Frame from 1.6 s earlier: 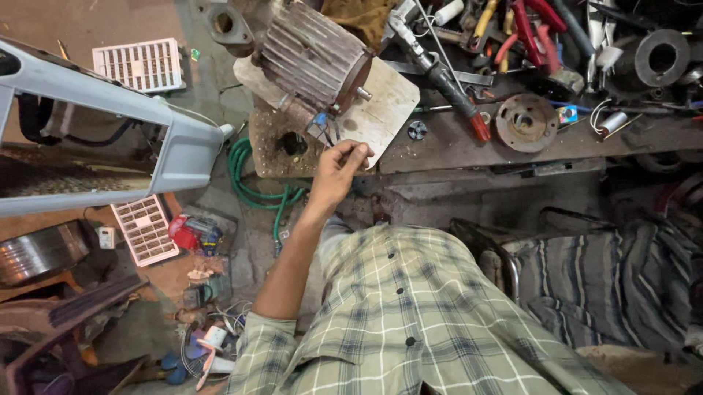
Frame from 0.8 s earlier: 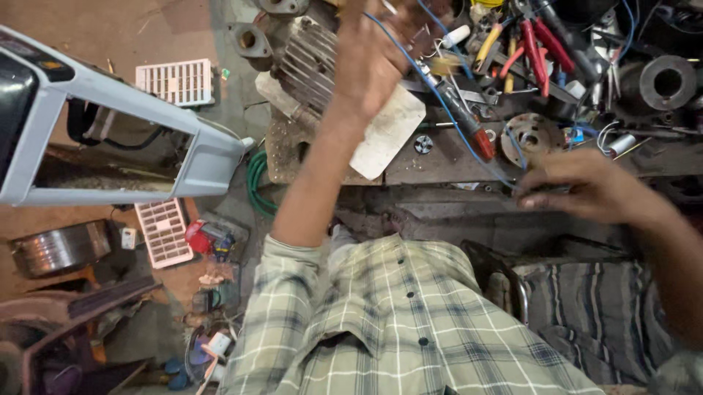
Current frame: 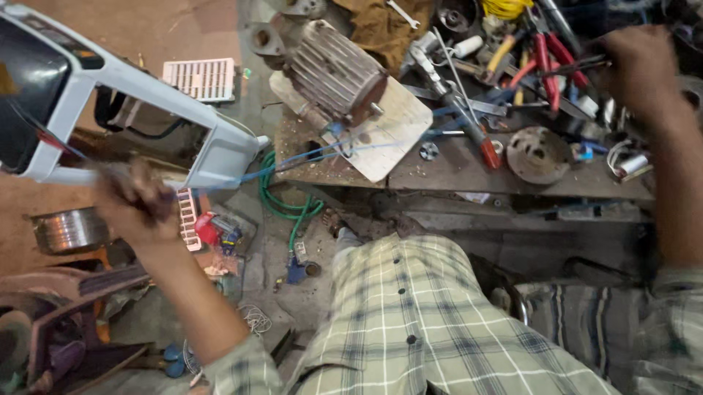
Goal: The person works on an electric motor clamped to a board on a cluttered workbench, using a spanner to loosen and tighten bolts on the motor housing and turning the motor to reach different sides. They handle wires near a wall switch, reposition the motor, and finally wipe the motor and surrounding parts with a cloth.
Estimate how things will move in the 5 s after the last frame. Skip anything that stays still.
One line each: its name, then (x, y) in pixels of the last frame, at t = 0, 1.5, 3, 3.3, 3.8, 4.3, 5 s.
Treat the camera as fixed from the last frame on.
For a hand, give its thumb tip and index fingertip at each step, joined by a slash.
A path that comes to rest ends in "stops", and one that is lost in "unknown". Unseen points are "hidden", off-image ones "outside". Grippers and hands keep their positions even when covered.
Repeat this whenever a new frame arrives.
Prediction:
blue test lead with yellow plug: (351, 148) (394, 89) (323, 247) (337, 245) (355, 228) (339, 221) (310, 262)
left hand: (107, 173)/(120, 170) (192, 227)/(204, 223) (321, 238)/(330, 230) (337, 225)/(343, 221) (356, 212)/(361, 208) (338, 200)/(339, 195) (271, 274)/(270, 258)
right hand: (580, 64)/(586, 57) (582, 47)/(574, 37) (356, 188)/(352, 173) (352, 210)/(347, 205) (362, 185)/(363, 182) (361, 210)/(358, 207) (346, 235)/(344, 230)

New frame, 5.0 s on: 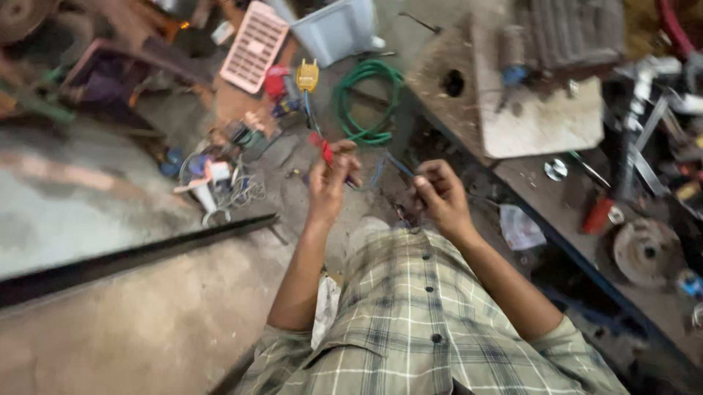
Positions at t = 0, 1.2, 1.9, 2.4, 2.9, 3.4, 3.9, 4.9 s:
blue test lead with yellow plug: (373, 176) (282, 330) (312, 310) (343, 257) (335, 244) (357, 197) (348, 158) (379, 156)
left hand: (340, 157)/(346, 144) outside outside (328, 183)/(326, 170) (332, 133)/(335, 130) (383, 94)/(392, 86) (423, 96)/(429, 94) (426, 100)/(439, 99)
right hand: (418, 179)/(419, 174) (316, 151)/(321, 146) (333, 153)/(335, 149) (346, 168)/(349, 167) (475, 173)/(473, 170) (472, 160)/(479, 155) (448, 152)/(455, 149) (443, 149)/(450, 148)

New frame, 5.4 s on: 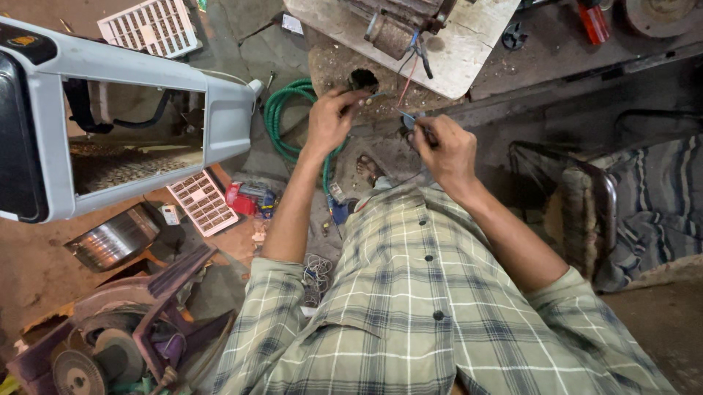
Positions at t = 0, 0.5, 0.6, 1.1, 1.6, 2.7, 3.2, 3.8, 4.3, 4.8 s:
blue test lead with yellow plug: (384, 189) (386, 189) (387, 192) (389, 190) (390, 190) (389, 192) (350, 229) (399, 216) (424, 310) (447, 340)
left hand: (358, 106)/(365, 94) (360, 105)/(367, 93) (360, 105)/(367, 93) (350, 109)/(353, 98) (350, 109)/(355, 97) (330, 113)/(331, 107) (189, 187)/(194, 184) (242, 205)/(243, 203) (325, 244)/(327, 239) (324, 286)/(326, 279)
right hand: (417, 129)/(422, 123) (420, 130)/(425, 122) (422, 130)/(426, 123) (423, 131)/(427, 124) (424, 130)/(428, 124) (434, 132)/(437, 124) (528, 121)/(524, 118) (486, 98)/(486, 96) (346, 219)/(348, 215) (415, 364)/(407, 366)

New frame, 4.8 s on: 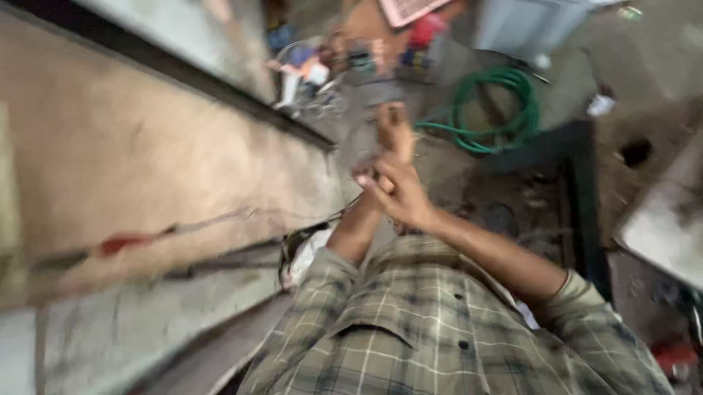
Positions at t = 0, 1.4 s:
blue test lead with yellow plug: (324, 219) (539, 198)
left hand: (401, 98)/(398, 102) (443, 196)/(454, 203)
right hand: (361, 176)/(358, 168) (554, 211)/(556, 201)

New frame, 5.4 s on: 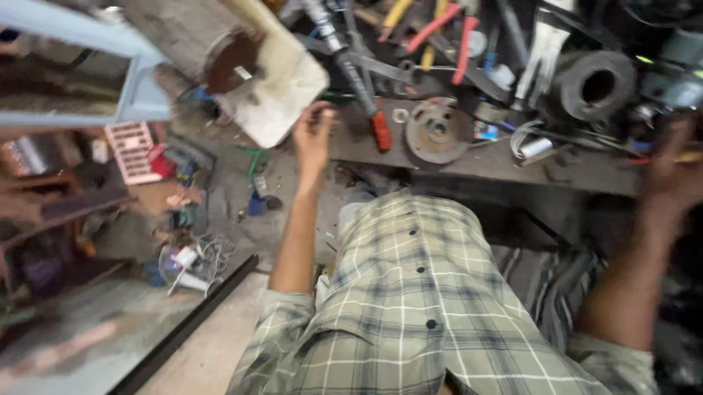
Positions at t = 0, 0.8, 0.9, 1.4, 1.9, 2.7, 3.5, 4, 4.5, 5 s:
electric pump motor on white board: (209, 44) (209, 44) (209, 28) (241, 36) (248, 45) (243, 52) (243, 50) (250, 54) (246, 51) (251, 46)
blue test lead with yellow plug: (648, 160) outside stops
steel hammer with black grip: (341, 57) (341, 57) (341, 57) (341, 57) (341, 57) (349, 25) (296, 143) (304, 140) (332, 91) outside
left hand: (325, 112)/(323, 103) (146, 86)/(152, 81) (132, 54)/(139, 50) outside outside (150, 37)/(157, 5) (182, 32)/(161, 4) (189, 32)/(163, 9) (186, 33)/(170, 11) (194, 23)/(176, 7)
right hand: (638, 120)/(640, 115) (268, 82)/(276, 68) (272, 83)/(278, 73) (291, 84)/(299, 91) (304, 85)/(295, 107) (356, 52)/(373, 38) (305, 150)/(311, 138) (307, 146)/(310, 135) (358, 116)/(374, 109) outside

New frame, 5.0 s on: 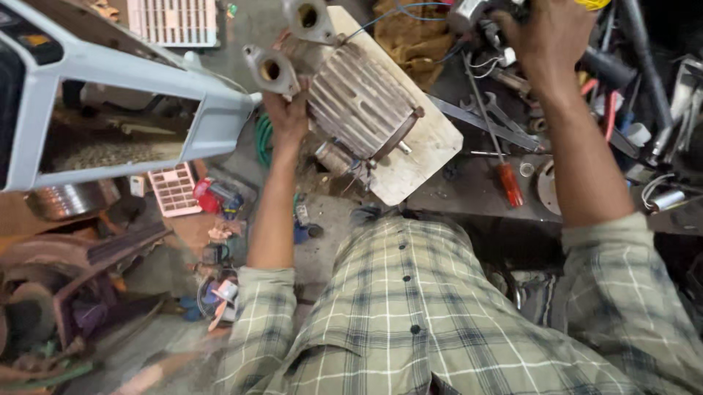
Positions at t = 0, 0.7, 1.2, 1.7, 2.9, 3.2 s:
electric pump motor on white board: (360, 101) (365, 103) (378, 105) (379, 104) (332, 124) (257, 134)
left hand: (306, 81)/(286, 65) (287, 50)/(294, 37) (311, 43)/(311, 33) (301, 43)/(296, 39) (245, 107)/(241, 120) (123, 112)/(115, 127)
right hand: (504, 25)/(528, 0) (411, 152)/(410, 148) (432, 140)/(418, 165) (446, 138)/(441, 139) (338, 107)/(346, 108) (283, 128)/(285, 130)

